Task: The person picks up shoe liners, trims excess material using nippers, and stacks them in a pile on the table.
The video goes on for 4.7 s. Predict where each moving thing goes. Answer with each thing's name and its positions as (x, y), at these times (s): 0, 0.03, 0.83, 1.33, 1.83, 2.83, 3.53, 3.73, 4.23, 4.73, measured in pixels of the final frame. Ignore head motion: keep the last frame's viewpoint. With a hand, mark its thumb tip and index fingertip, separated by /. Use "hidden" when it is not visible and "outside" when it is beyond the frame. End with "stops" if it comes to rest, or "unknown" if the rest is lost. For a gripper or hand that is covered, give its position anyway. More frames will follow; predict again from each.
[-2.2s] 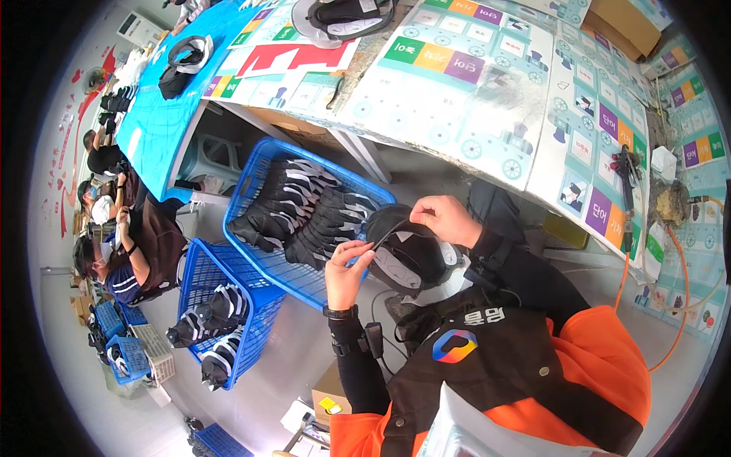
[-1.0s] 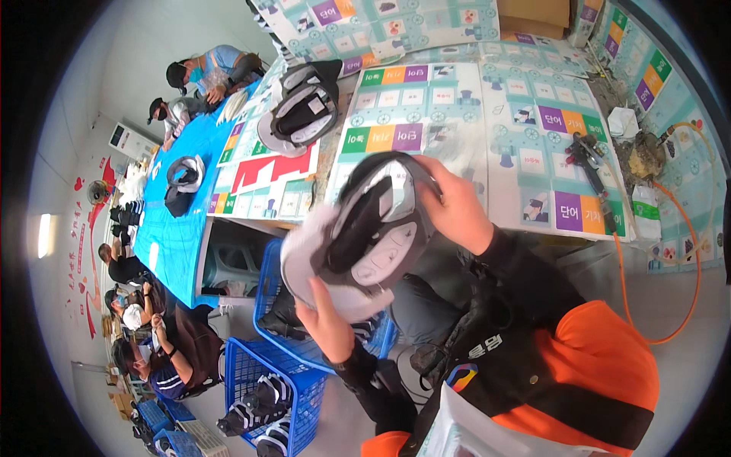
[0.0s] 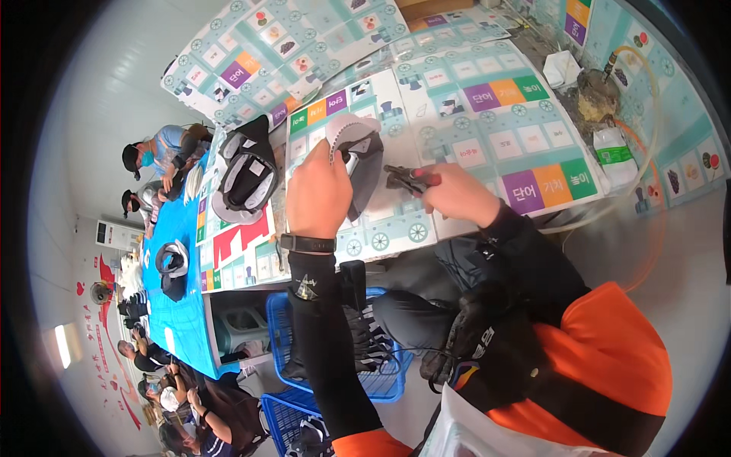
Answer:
black and grey shoe liner: (356, 163) (357, 164) (353, 170) (354, 169) (353, 168) (356, 166) (283, 216) (215, 271) (144, 282) (144, 282)
black and grey shoe liner: (243, 185) (243, 185) (243, 185) (243, 185) (243, 185) (243, 185) (243, 185) (243, 185) (243, 185) (226, 195)
black and red pneumatic hand tool: (411, 181) (411, 179) (389, 181) (385, 188) (390, 190) (400, 179) (504, 121) (517, 113) (522, 119) (522, 119)
left hand: (337, 154)/(331, 153) (340, 156)/(333, 156) (328, 174)/(320, 169) (324, 180)/(316, 169) (323, 176)/(313, 169) (326, 177)/(319, 176) (230, 277)/(235, 271) (215, 328)/(196, 321) (219, 207)/(194, 199) (202, 198)/(196, 197)
right hand: (430, 193)/(429, 192) (425, 191)/(426, 195) (402, 191)/(405, 190) (400, 197)/(402, 197) (401, 200)/(403, 200) (419, 185)/(418, 187) (505, 126)/(500, 106) (534, 128)/(530, 95) (499, 189)/(492, 178) (496, 197)/(488, 190)

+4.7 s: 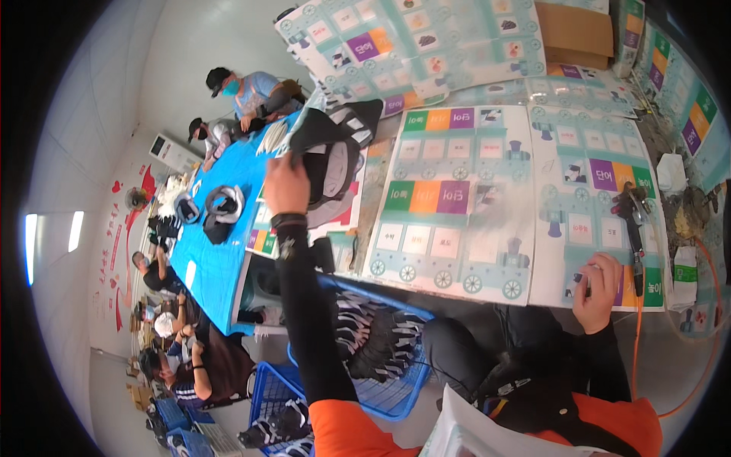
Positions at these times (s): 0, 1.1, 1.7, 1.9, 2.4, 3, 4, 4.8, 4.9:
black and grey shoe liner: (327, 167) (453, 375) (451, 382) (446, 382) (356, 300) (434, 187) (425, 240) (496, 200) (506, 199)
black and red pneumatic hand tool: (630, 211) (630, 211) (630, 211) (630, 211) (630, 211) (630, 211) (630, 211) (606, 206) (573, 237)
left hand: (299, 160)/(291, 156) (415, 378)/(413, 370) (402, 370)/(412, 362) (383, 381)/(384, 361) (308, 340)/(301, 320) (393, 169)/(381, 171) (373, 219)/(359, 218) (498, 176)/(471, 161) (507, 172)/(482, 160)
right hand: (589, 279)/(587, 272) (452, 353)/(448, 349) (432, 374)/(416, 356) (427, 356)/(410, 347) (493, 254)/(496, 226) (584, 284)/(582, 276) (490, 364)/(495, 348) (604, 228)/(599, 212) (573, 258)/(564, 245)

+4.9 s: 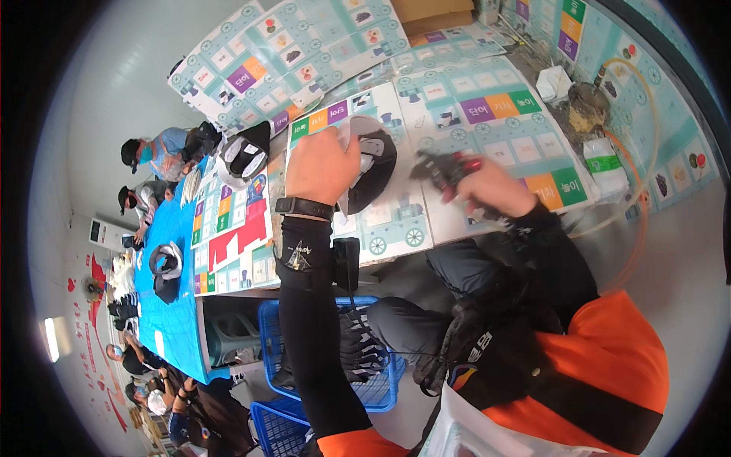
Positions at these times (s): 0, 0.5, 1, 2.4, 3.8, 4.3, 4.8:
black and grey shoe liner: (367, 163) (367, 168) (365, 175) (366, 171) (315, 198) (128, 278) (128, 278)
black and red pneumatic hand tool: (448, 171) (405, 180) (398, 182) (402, 184) (496, 136) (518, 130) (518, 130)
left hand: (355, 139)/(335, 140) (359, 154)/(339, 161) (350, 157)/(335, 163) (353, 156)/(336, 164) (241, 241)/(247, 249) (166, 299)/(150, 290) (257, 154)/(252, 136)
right hand: (455, 190)/(445, 183) (420, 195)/(420, 191) (411, 191)/(414, 189) (414, 193)/(414, 191) (489, 145)/(489, 128) (478, 196)/(468, 177) (476, 219)/(468, 208)

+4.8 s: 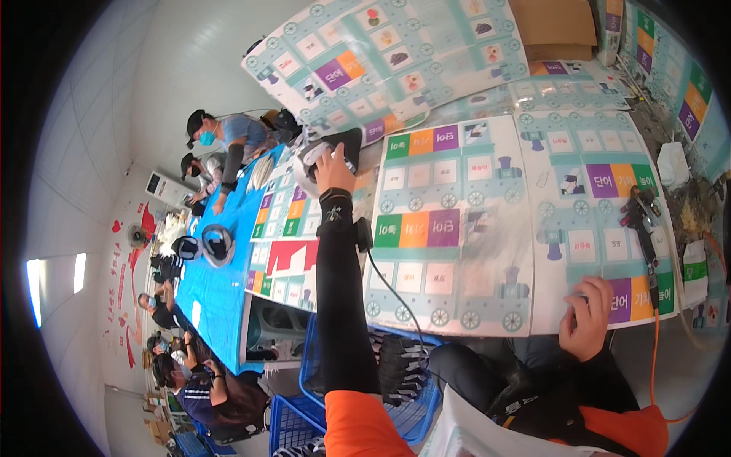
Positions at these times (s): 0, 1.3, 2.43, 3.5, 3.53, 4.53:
black and grey shoe liner: (328, 158) (451, 411) (397, 376) (475, 247) (472, 246) (467, 268)
black and red pneumatic hand tool: (641, 219) (641, 219) (641, 219) (618, 214) (608, 221) (498, 269)
left hand: (344, 163)/(341, 142) (420, 404)/(410, 396) (397, 416)/(380, 398) (466, 255)/(426, 230) (467, 255)/(428, 233) (462, 260)/(418, 266)
right hand: (576, 311)/(574, 300) (440, 381)/(438, 376) (470, 325)/(457, 305) (617, 226)/(622, 220) (603, 237)/(606, 229) (505, 275)/(505, 277)

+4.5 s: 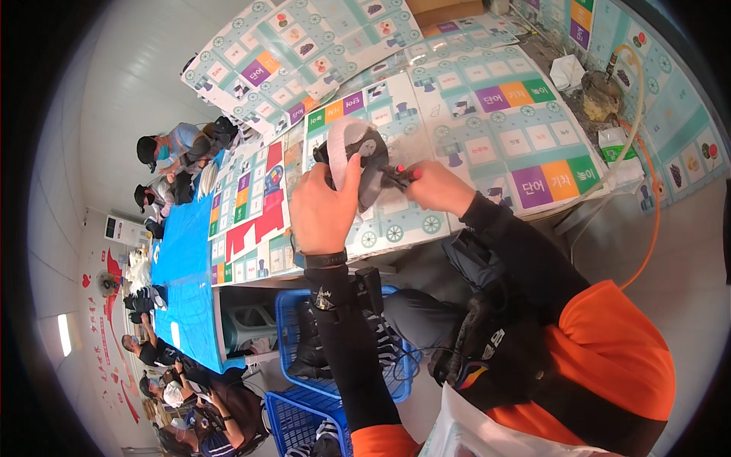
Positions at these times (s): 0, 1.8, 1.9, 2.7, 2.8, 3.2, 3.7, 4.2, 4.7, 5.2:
black and grey shoe liner: (356, 162) (356, 163) (357, 162) (343, 179) (334, 185) (362, 284) hidden hidden hidden hidden
black and red pneumatic hand tool: (400, 177) (403, 168) (405, 166) (399, 188) (440, 153) (520, 121) stops
nested stack of black shoe liners: (379, 339) (379, 339) (379, 339) (379, 339) (379, 339) (379, 339) (379, 339) (379, 339) (360, 344) (372, 340)
left hand: (354, 160)/(327, 180) (353, 163)/(329, 186) (353, 163)/(329, 186) (319, 191)/(310, 206) (283, 218)/(287, 233) (304, 348)/(308, 336) (260, 369)/(254, 370) (384, 357)/(395, 368) (379, 364)/(381, 382) (390, 362)/(386, 375)
right hand: (412, 185)/(416, 190) (415, 178)/(415, 179) (416, 176)/(416, 176) (413, 204)/(407, 191) (446, 162)/(442, 146) (508, 125)/(500, 102) (420, 277)/(406, 273) (349, 313)/(346, 308) (362, 317)/(364, 310) (376, 322)/(378, 310)

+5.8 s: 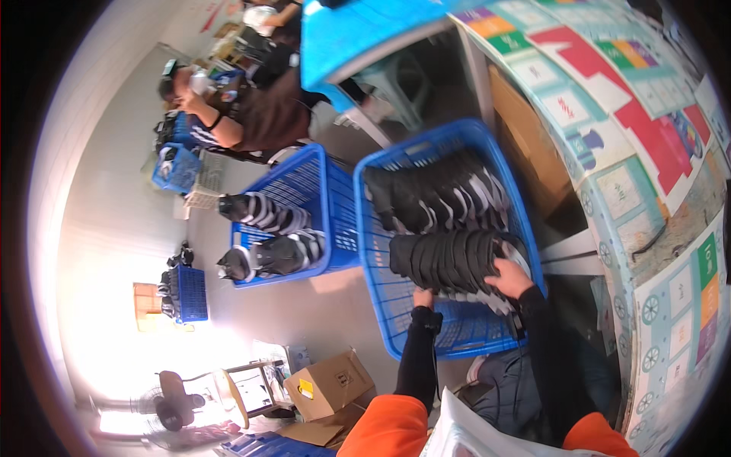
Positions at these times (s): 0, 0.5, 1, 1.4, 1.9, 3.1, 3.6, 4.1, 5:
nested stack of black shoe liners: (457, 263) (444, 212) (613, 156) (694, 166) (711, 209) (710, 192) stops
black and grey shoe liner: hidden hidden hidden hidden hidden (610, 179) (610, 179) (604, 170) (476, 311)
left hand: (439, 286)/(436, 279) (363, 230)/(353, 201) (551, 60)/outside unknown
right hand: (494, 282)/(502, 270) (488, 343)/(499, 327) (514, 374)/(536, 353) (591, 291)/(608, 271) (586, 365)/(585, 351) outside (635, 424)/(641, 412) (641, 292)/(674, 252) (626, 308)/(669, 280)

